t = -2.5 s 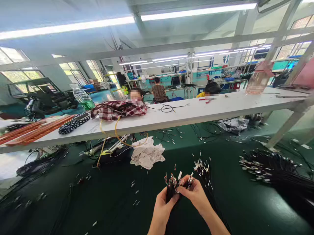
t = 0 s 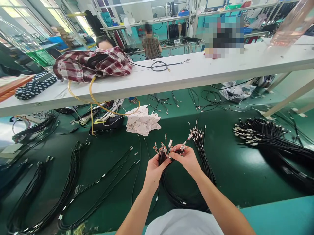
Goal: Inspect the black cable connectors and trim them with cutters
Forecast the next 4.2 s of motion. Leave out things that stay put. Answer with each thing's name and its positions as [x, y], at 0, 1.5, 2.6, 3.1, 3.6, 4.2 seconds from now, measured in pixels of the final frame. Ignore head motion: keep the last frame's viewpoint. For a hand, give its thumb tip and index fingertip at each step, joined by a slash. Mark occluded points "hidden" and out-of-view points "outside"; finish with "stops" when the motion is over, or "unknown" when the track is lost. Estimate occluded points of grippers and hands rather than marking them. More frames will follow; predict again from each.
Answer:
U-shaped bundle of black cables with metal connectors: [169, 191] [174, 194] [173, 206] stops
loosely coiled thin black cable: [210, 99] [210, 99] [210, 99] [210, 99] [219, 99] [223, 99]
left hand: [171, 159]/[169, 153] [171, 159]/[169, 154] [199, 147]/[199, 145] [222, 126]/[218, 121] [219, 125]/[216, 119] [219, 125]/[216, 119]

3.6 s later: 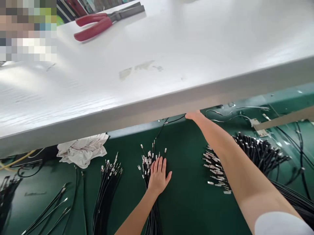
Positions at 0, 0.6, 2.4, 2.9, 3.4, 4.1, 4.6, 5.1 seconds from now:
U-shaped bundle of black cables with metal connectors: [152, 212] [152, 212] [152, 212] [152, 212] outside outside outside outside
loosely coiled thin black cable: [185, 110] [187, 115] [215, 109] [221, 109] stops
left hand: [170, 171]/[167, 158] [170, 172]/[166, 159] [171, 174]/[167, 161] [168, 213]/[164, 196] outside outside outside outside

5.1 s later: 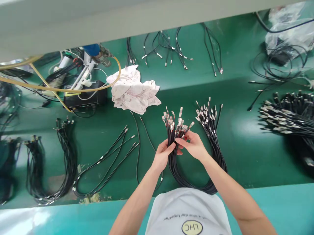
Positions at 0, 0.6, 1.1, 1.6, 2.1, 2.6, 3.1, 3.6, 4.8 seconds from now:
U-shaped bundle of black cables with metal connectors: [194, 186] [195, 184] [196, 183] [198, 184] [207, 191] outside outside outside outside
left hand: [176, 144]/[179, 142] [175, 145]/[178, 143] [176, 148]/[179, 146] [179, 136]/[175, 133] [203, 149]/[201, 144] [258, 198]/[242, 172] outside/[254, 214] unknown
right hand: [176, 140]/[178, 139] [180, 142]/[181, 138] [184, 139]/[186, 135] [213, 139]/[223, 131] [219, 147]/[217, 144] [234, 191]/[235, 184] [239, 207]/[237, 194] [242, 214]/[236, 200] [239, 210]/[236, 200]

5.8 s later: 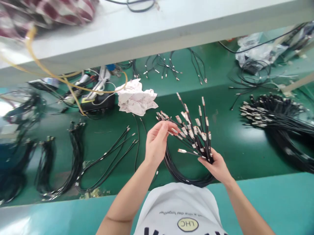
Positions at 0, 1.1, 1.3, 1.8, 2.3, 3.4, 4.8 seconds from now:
U-shaped bundle of black cables with metal connectors: [192, 181] [186, 178] [187, 179] [187, 180] [186, 182] [192, 177] [193, 180]
left hand: [168, 124]/[176, 127] [151, 104]/[165, 105] [171, 104]/[177, 101] [175, 109]/[174, 111] [172, 108]/[176, 113] [166, 109]/[173, 109] [179, 134]/[175, 135]

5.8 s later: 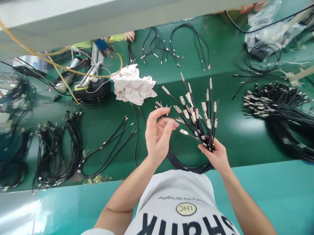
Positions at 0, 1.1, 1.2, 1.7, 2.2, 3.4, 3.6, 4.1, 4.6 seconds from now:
U-shaped bundle of black cables with metal connectors: [194, 168] [191, 170] [192, 170] [194, 170] [194, 172] [191, 173] [190, 174] [188, 178] [188, 178]
left hand: [172, 123]/[169, 113] [192, 131]/[193, 128] [192, 130]/[192, 128] [187, 126]/[192, 124] [192, 133]/[195, 126] [176, 104]/[174, 101] [161, 88]/[165, 82] [181, 82]/[182, 84] [176, 82]/[182, 82]
right hand: [200, 147]/[201, 142] [197, 146]/[196, 142] [197, 144]/[198, 142] [200, 141]/[200, 139] [201, 142]/[202, 142] [205, 147]/[203, 143] [207, 147]/[203, 144] [213, 146]/[205, 147] [211, 148]/[203, 146]

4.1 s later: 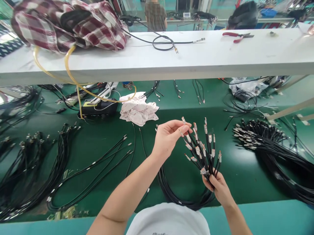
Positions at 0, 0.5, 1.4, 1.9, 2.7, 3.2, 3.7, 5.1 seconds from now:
U-shaped bundle of black cables with metal connectors: [189, 204] [189, 203] [189, 204] [189, 204] [189, 204] [190, 200] [199, 197] [185, 200]
left hand: [189, 127]/[189, 127] [185, 125]/[189, 125] [185, 138]/[185, 139] [183, 136]/[181, 137] [190, 127]/[193, 127] [188, 128]/[190, 130] [193, 126]/[192, 130] [164, 154]/[162, 149]
right hand: [209, 175]/[202, 175] [207, 176]/[200, 174] [207, 175]/[201, 172] [207, 177]/[201, 172] [207, 180]/[202, 174] [207, 179]/[203, 174] [207, 182]/[201, 174] [194, 154]/[200, 147]

